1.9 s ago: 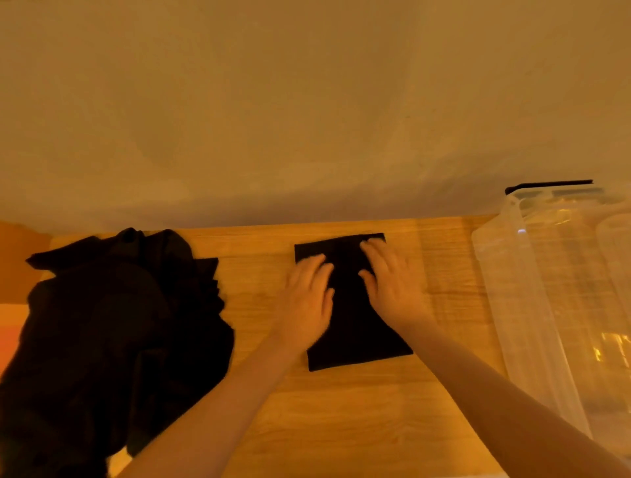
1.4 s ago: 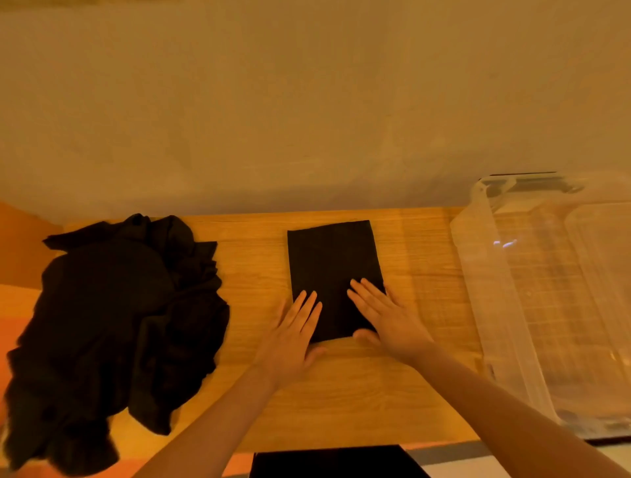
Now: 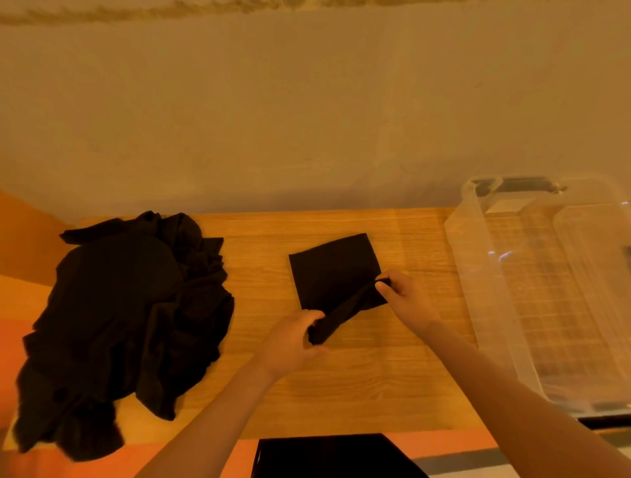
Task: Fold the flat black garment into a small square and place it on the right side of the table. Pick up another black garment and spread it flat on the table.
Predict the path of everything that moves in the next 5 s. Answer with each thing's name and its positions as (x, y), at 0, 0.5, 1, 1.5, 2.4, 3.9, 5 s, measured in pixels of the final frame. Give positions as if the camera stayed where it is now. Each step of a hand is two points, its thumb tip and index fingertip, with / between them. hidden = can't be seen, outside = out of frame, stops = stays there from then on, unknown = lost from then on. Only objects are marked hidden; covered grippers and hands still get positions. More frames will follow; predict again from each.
small folded black garment: (337, 281) (331, 260) (330, 252) (333, 250) (417, 235) (417, 246) (417, 246)
left hand: (332, 346)/(331, 318) (295, 247)/(300, 258) (296, 242)/(285, 237) (310, 263)/(301, 235) (393, 261)/(388, 226) (259, 319)/(234, 284) (106, 325)/(98, 290)
right hand: (376, 281)/(371, 285) (360, 233)/(361, 238) (367, 236)/(374, 229) (343, 263)/(351, 246) (397, 269)/(414, 256) (280, 299)/(283, 261) (155, 269)/(156, 272)

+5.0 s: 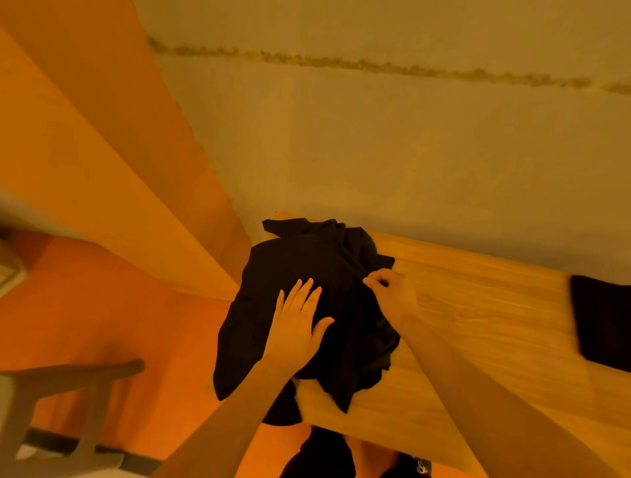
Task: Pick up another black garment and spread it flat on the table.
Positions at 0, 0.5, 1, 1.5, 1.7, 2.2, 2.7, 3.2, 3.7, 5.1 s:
black sleeveless V-neck top: (296, 291) (336, 294) (438, 187) (592, 155) (593, 145) (551, 192) (575, 93) outside outside outside
left hand: (332, 313)/(321, 280) (380, 228)/(380, 237) outside/(499, 2) outside outside outside outside outside outside unknown
right hand: (366, 274)/(364, 277) (407, 226)/(405, 237) (555, 83)/(543, 121) outside outside outside outside outside outside unknown

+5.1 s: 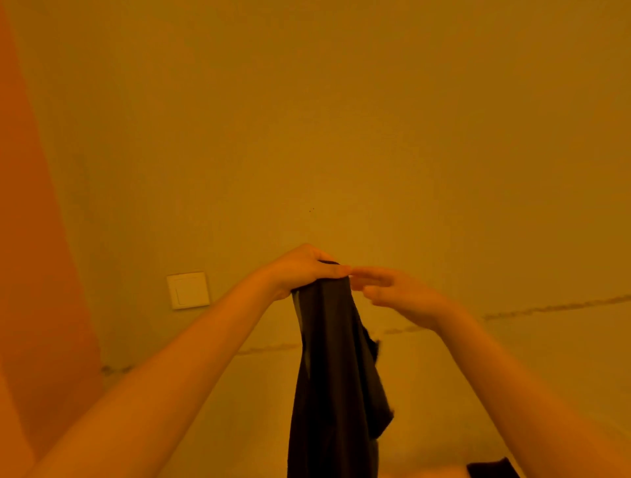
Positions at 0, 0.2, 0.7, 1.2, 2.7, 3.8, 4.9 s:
black sleeveless V-neck top: (333, 379) (331, 372) (320, 370) (346, 377) (425, 374) outside outside
left hand: (354, 268)/(350, 277) (344, 261)/(338, 273) (285, 247)/(288, 251) (291, 276)/(305, 265) (320, 239)/(315, 229) (346, 284)/(343, 270) (328, 375)/(328, 373)
right hand: (351, 292)/(344, 274) (327, 308)/(321, 302) (361, 339)/(355, 333) (415, 279)/(416, 284) (518, 250)/(500, 232) (578, 288)/(577, 282) (438, 373)/(432, 369)

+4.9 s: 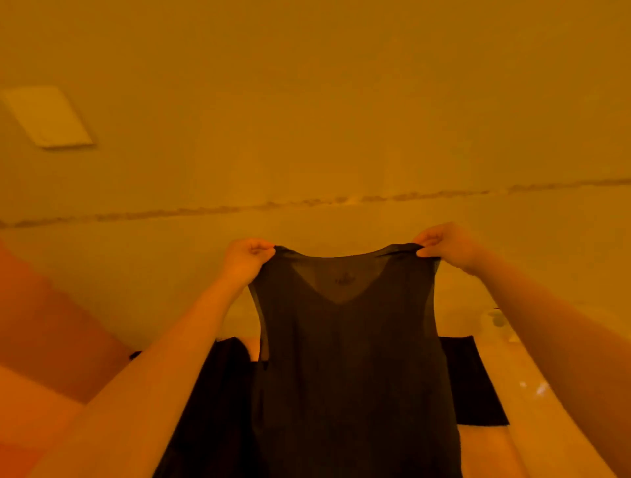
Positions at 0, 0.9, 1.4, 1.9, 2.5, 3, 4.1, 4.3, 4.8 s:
black sleeveless V-neck top: (353, 375) (354, 433) (373, 450) outside outside outside (355, 422) (350, 431) (355, 433)
left hand: (273, 249)/(275, 245) outside outside outside outside outside (281, 322)/(275, 327) (289, 333)/(277, 328) (284, 350)/(280, 359)
right hand: (420, 256)/(415, 250) outside outside outside outside outside (385, 307)/(386, 310) (378, 318)/(382, 306) (403, 326)/(402, 330)

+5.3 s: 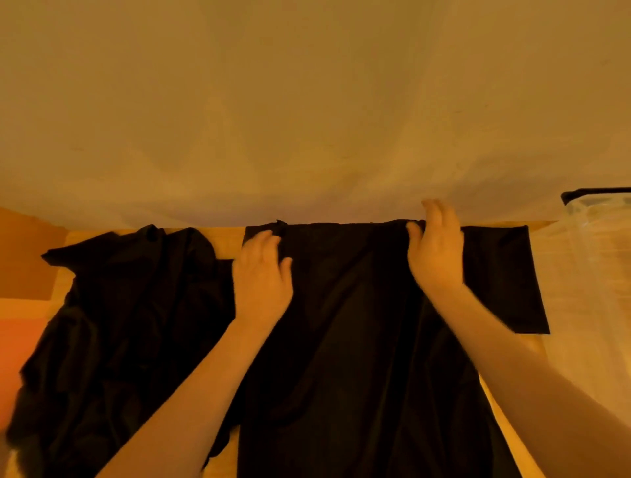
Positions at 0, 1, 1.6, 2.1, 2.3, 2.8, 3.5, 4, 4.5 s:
black sleeveless V-neck top: (360, 355) (359, 390) (364, 454) outside outside outside hidden hidden hidden
left hand: (287, 256)/(275, 236) outside outside outside outside outside unknown
right hand: (413, 224)/(426, 201) outside outside outside outside outside unknown

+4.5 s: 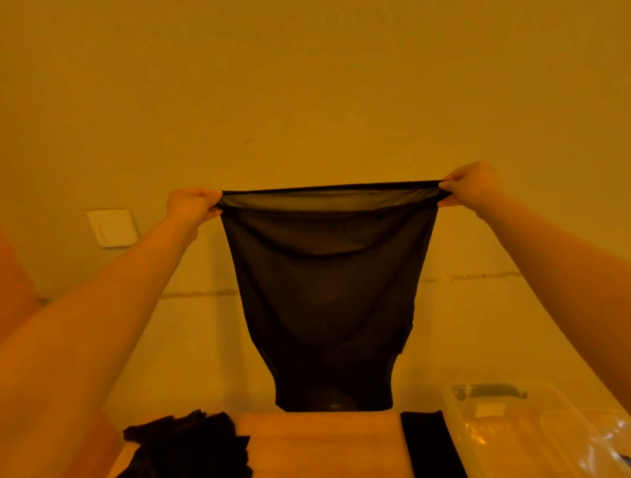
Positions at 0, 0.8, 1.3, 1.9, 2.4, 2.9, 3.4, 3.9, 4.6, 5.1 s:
black sleeveless V-neck top: (327, 291) (342, 458) outside outside outside outside outside outside outside outside
left hand: (220, 195)/(217, 196) (193, 465)/(199, 457) outside outside outside outside outside outside (274, 408)/(271, 403) (285, 445)/(274, 426)
right hand: (441, 185)/(441, 191) (479, 428)/(476, 430) outside outside outside outside outside outside (386, 401)/(391, 390) (359, 428)/(371, 409)

